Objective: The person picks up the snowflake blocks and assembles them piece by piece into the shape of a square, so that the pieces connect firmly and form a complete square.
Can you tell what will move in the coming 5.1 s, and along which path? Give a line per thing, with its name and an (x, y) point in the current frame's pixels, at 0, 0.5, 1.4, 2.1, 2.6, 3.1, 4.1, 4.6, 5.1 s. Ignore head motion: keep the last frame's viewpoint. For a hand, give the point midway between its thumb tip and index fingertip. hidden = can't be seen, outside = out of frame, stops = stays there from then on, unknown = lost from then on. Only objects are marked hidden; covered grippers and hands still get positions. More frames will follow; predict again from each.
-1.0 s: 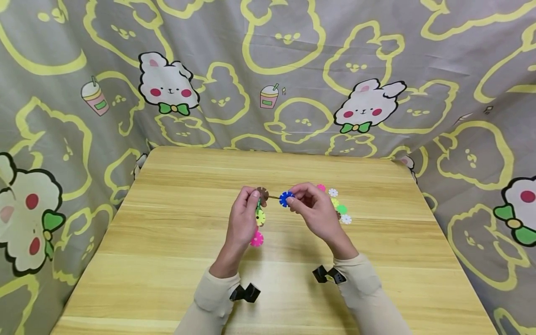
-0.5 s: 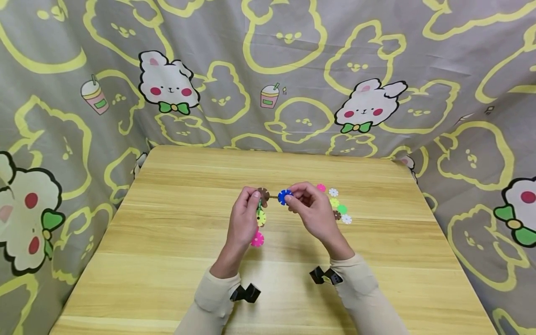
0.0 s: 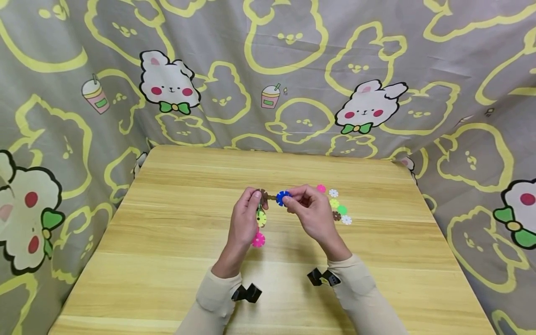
brown snowflake block: (336, 216) (336, 216) (336, 216) (336, 216) (336, 216) (336, 214) (338, 213) (327, 199) (303, 200)
right hand: (285, 197) (285, 197) (310, 186) (332, 195) (333, 207) (332, 214) (334, 214) (320, 202) (300, 204)

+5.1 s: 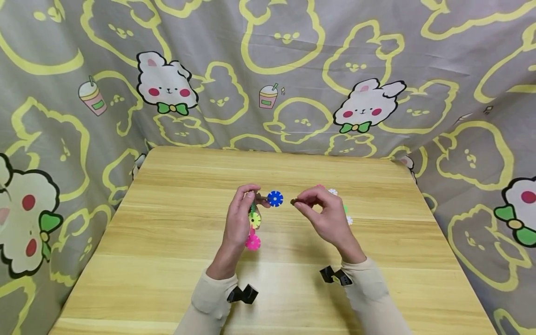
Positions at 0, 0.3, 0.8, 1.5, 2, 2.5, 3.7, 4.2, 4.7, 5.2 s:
multicolored snowflake block chain: (255, 221) (256, 223) (259, 225) stops
left hand: (258, 192) (265, 197) (269, 200) (274, 201) (275, 205) stops
right hand: (298, 204) (291, 205) (287, 205) (287, 206) (289, 208) (289, 208) (336, 192) (344, 206) (343, 217) (345, 219)

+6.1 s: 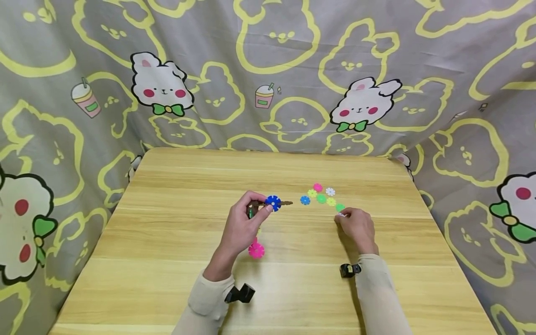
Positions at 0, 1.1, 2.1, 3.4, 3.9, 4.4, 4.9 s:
multicolored snowflake block chain: (257, 230) (257, 231) (257, 232) (262, 230) (266, 243) (269, 244) (270, 232)
dark blue snowflake block: (273, 204) (273, 204) (274, 206) (277, 207) (268, 217) (260, 216) (251, 212)
brown snowflake block: (286, 203) (286, 203) (286, 206) (288, 206) (279, 212) (265, 206) (252, 201)
white snowflake block: (343, 216) (304, 201) (297, 206) (298, 204) (290, 206) (267, 193) (252, 189)
left hand: (270, 205) (271, 205) (272, 208) (275, 207) (289, 211) (267, 192) (249, 190)
right hand: (339, 216) (306, 199) (297, 204) (299, 202) (292, 202) (317, 188) (336, 192)

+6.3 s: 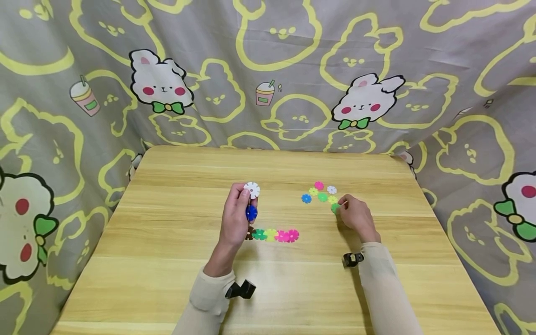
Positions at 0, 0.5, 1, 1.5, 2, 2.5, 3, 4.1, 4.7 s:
green snowflake block: (336, 207) (317, 187) (289, 189) (274, 195) (271, 195) (270, 196) (269, 197) (265, 195) (264, 196)
right hand: (341, 207) (321, 188) (293, 192) (276, 198) (274, 198) (273, 200) (272, 201) (292, 191) (327, 189)

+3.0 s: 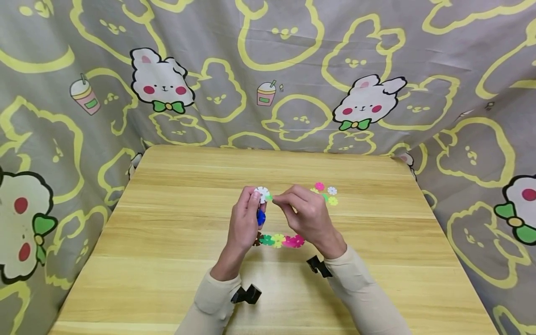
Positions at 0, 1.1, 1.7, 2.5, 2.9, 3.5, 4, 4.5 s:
yellow snowflake block: (332, 201) (332, 201) (332, 201) (332, 201) (333, 201) (329, 196) (316, 186) (290, 195)
right hand: (273, 202) (293, 192) (328, 190) (338, 203) (338, 204) (334, 199) (319, 188) (292, 195)

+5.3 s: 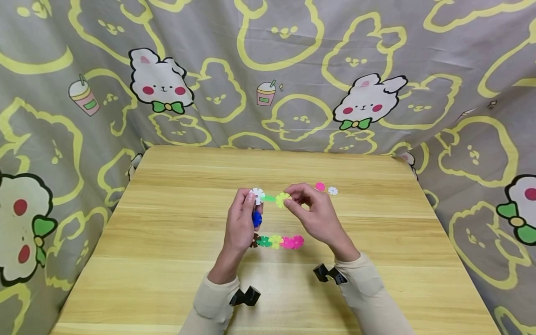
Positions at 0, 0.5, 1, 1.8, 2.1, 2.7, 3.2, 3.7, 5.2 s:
dark blue snowflake block: (257, 220) (259, 222) (261, 219) (257, 226) stops
white snowflake block: (257, 196) (258, 198) (260, 199) (250, 204) stops
green snowflake block: (270, 199) (270, 200) (271, 200) (261, 203) stops
yellow snowflake block: (283, 200) (281, 200) (282, 199) (273, 200) stops
light blue snowflake block: (307, 200) (307, 200) (307, 200) (307, 200) (307, 200) (307, 200) (308, 200) (311, 207) (296, 201)
left hand: (256, 196) (259, 200) (261, 196) (269, 201) stops
right hand: (285, 198) (283, 199) (283, 198) (300, 186) (318, 189) (313, 202) (313, 204) (316, 210) (298, 202)

